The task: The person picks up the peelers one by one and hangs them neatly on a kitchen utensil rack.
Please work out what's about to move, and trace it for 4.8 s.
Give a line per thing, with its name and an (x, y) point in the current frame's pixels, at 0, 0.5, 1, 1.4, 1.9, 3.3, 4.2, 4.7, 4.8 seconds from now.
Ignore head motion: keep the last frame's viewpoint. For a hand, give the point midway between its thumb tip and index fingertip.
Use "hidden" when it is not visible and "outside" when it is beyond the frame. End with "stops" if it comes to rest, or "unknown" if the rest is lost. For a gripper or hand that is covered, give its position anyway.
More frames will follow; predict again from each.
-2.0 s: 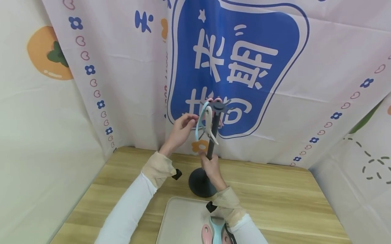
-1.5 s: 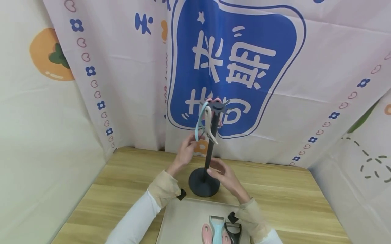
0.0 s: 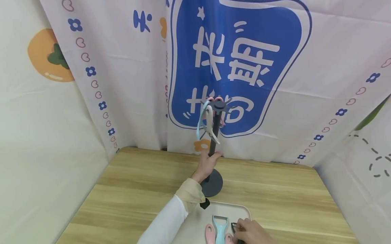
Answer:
black peeler: (236, 230) (242, 232) (240, 215) (243, 185) (241, 158) (234, 111) (230, 114) (227, 116) (227, 116)
right hand: outside (233, 239) (236, 212) (236, 185) (237, 161) (232, 116) (228, 118) (226, 122) (225, 122)

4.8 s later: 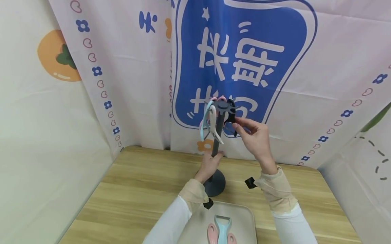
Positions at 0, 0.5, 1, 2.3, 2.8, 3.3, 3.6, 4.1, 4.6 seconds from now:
pink peeler: (232, 239) (232, 239) (232, 239) hidden hidden (234, 233) (236, 224) (241, 196) (247, 165)
right hand: (229, 122) (231, 126) (234, 159) unknown

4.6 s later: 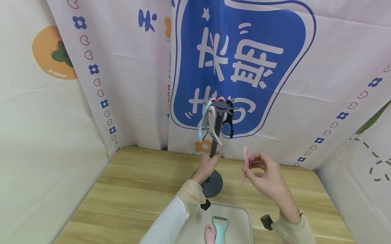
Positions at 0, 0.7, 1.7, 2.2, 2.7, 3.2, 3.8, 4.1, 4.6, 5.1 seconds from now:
pink peeler: (246, 165) (247, 134) (241, 121) (237, 122) (235, 122) stops
right hand: (240, 166) (243, 133) (238, 120) (234, 121) (231, 123) (229, 124) (231, 131) (227, 152) (214, 194) (211, 227)

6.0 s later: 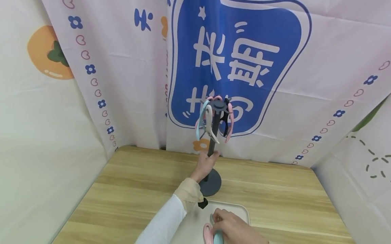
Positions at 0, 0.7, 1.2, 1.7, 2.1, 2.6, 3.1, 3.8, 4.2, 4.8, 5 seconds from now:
light blue peeler: (218, 235) (221, 229) (222, 212) (226, 191) (229, 176) (233, 154) (236, 138) (234, 127) (230, 125) stops
right hand: (211, 235) (217, 223) (219, 212) (222, 193) (224, 177) (229, 156) (232, 140) (231, 130) (226, 130) stops

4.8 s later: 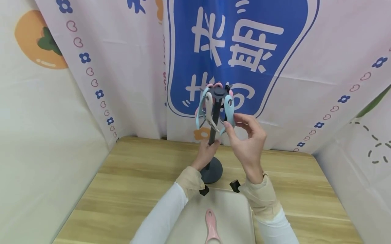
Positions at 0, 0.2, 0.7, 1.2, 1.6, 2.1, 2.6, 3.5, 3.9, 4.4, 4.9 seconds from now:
pink peeler: (211, 229) (211, 229) (211, 229) (211, 229) (211, 229) (206, 228) (210, 215) (212, 177) (215, 150) (216, 119) (213, 115)
left hand: (211, 145) (211, 146) (211, 146) (211, 145) (211, 145) (211, 146) (211, 146) (212, 146) (212, 146) (217, 139) (213, 143)
right hand: (224, 119) (224, 120) (226, 133) (206, 190) (205, 222) (202, 225) (209, 213) (215, 182) (219, 159) (218, 131) (215, 124)

